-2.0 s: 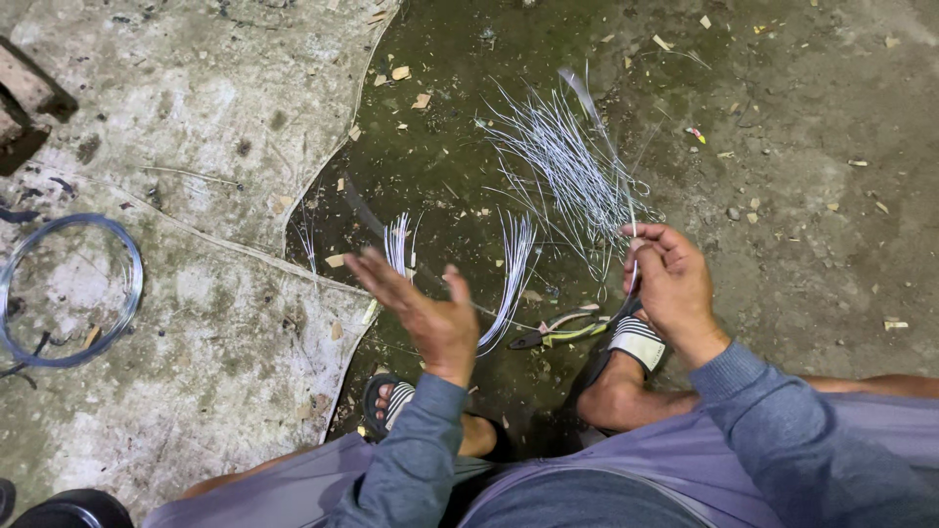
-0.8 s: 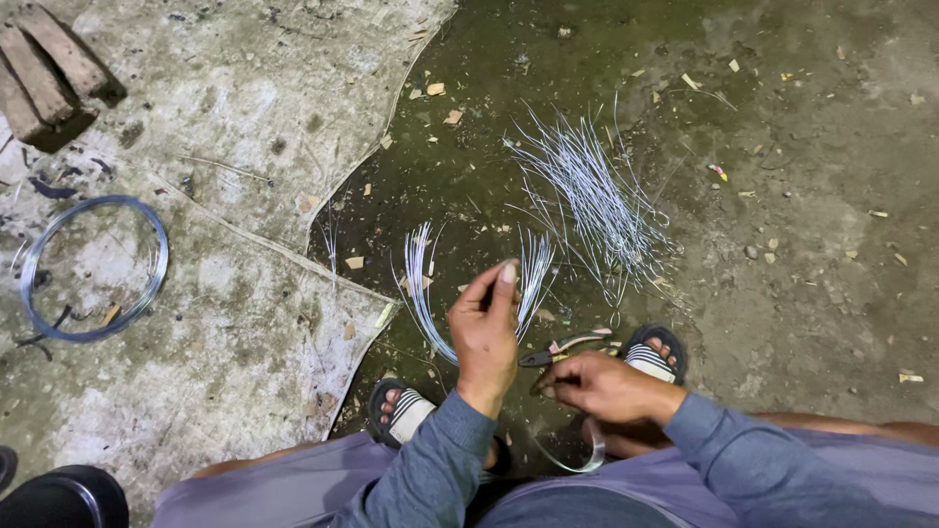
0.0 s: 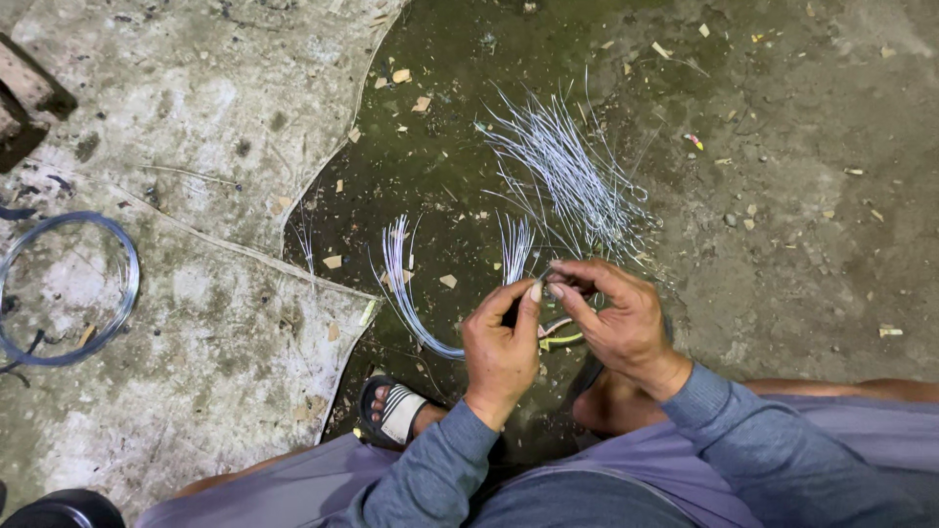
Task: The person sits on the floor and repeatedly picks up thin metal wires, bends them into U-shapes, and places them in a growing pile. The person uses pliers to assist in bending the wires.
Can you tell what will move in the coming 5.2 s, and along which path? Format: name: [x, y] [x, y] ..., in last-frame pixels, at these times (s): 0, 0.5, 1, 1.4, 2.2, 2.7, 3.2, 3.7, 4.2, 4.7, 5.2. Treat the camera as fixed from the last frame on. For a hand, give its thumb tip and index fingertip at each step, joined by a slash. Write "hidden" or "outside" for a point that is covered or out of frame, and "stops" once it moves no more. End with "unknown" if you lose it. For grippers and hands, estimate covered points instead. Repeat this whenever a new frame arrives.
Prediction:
thin metal wire: [540, 315] [498, 328] [475, 314] [458, 312] [503, 252] [514, 278] [510, 277] [471, 349] [536, 265] [566, 328] [540, 263]
left hand: [533, 292]/[534, 282] [464, 267]/[475, 258] [355, 260]/[370, 253] [281, 286]/[303, 286] [561, 309]/[550, 288] [563, 313]/[565, 308] [556, 311]/[558, 304] [559, 321]/[556, 320] [558, 321]/[551, 335] [564, 331]/[558, 328] [564, 329]/[559, 338]
right hand: [557, 290]/[556, 263] [520, 355]/[518, 333] [570, 335]/[571, 324] [595, 337]/[605, 324] [583, 300]/[580, 297] [579, 321]/[572, 320] [580, 316]/[574, 320] [573, 328]/[568, 327] [585, 336]/[586, 314] [586, 326]/[578, 333] [589, 346]/[585, 319]

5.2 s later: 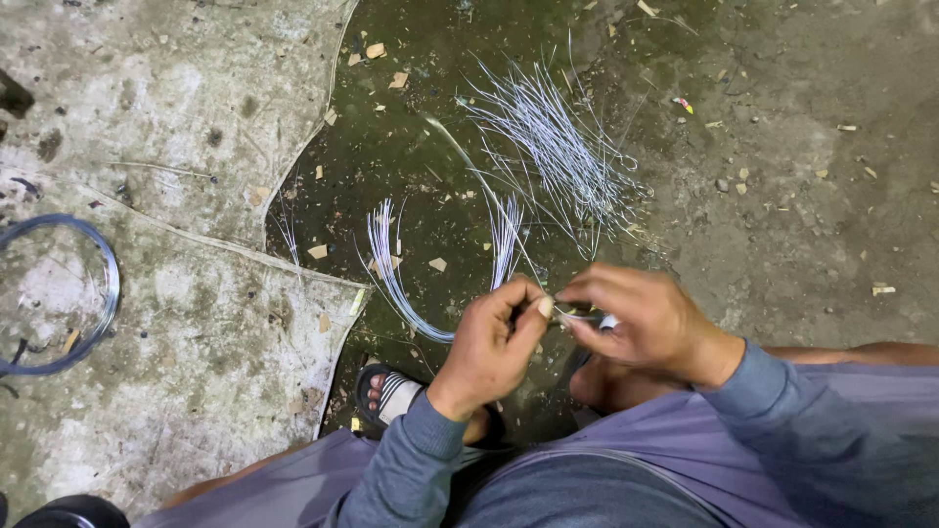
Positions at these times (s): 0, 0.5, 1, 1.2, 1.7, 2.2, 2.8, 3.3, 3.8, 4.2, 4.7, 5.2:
thin metal wire: [518, 243] [551, 306] [534, 251] [525, 242] [544, 298] [631, 268] [675, 164] hidden hidden hidden hidden hidden
thin metal wire: hidden hidden hidden hidden hidden hidden hidden hidden hidden hidden [462, 313] [513, 299]
left hand: [546, 310]/[541, 320] [552, 314]/[545, 309] [548, 312]/[550, 326] [538, 306]/[538, 270] [535, 316]/[543, 299] [547, 315]/[530, 324] [451, 297]/[432, 281] [463, 355]/[461, 342] [461, 329]/[460, 328] [454, 327]/[453, 331] [468, 303]/[465, 303] [547, 301]/[553, 287]
right hand: [572, 325]/[567, 298] [574, 307]/[568, 313] [564, 328]/[566, 316] [566, 304]/[565, 290] [580, 297]/[585, 310] [745, 214]/[758, 229] [715, 161]/[707, 165] [646, 212]/[650, 192] [595, 268]/[591, 237] [581, 282]/[577, 251] [578, 284]/[574, 256] [580, 232]/[567, 218]

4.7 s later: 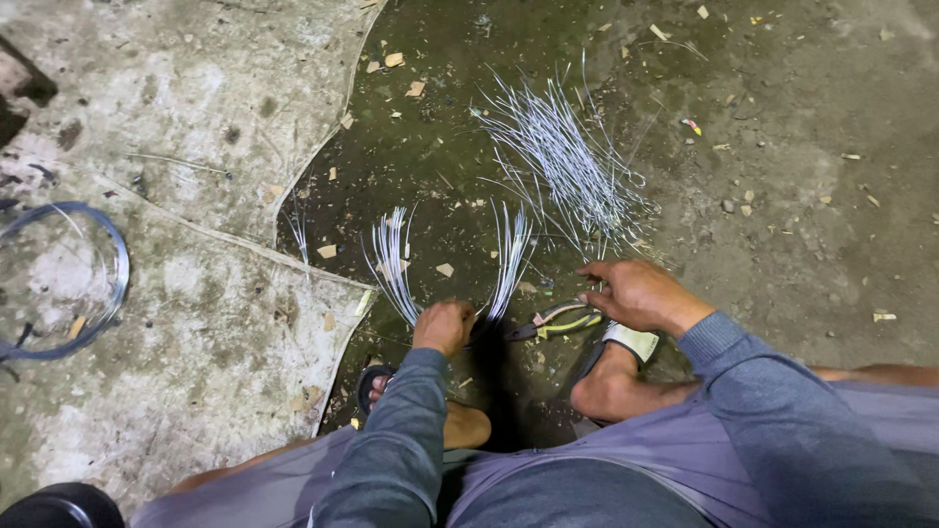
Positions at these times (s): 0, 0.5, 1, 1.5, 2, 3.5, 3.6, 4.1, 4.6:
thin metal wire: [467, 323] [520, 311] [573, 303] [560, 364] [575, 425] [512, 315] [505, 311] [489, 294] [465, 300]
left hand: [473, 313]/[470, 313] [554, 314]/[561, 301] [395, 236]/[372, 210] [405, 229]/[417, 207] [468, 235]/[475, 216] [475, 237]/[492, 225] [464, 235]/[481, 224] [406, 231]/[422, 222] [282, 262]/[308, 263]
right hand: [584, 299]/[581, 271] [589, 248]/[576, 234] [637, 218]/[623, 194] [581, 280]/[562, 246] [533, 349]/[511, 342] [526, 325]/[520, 297] [518, 324]/[515, 303] [543, 315]/[546, 307] [603, 317]/[612, 304]

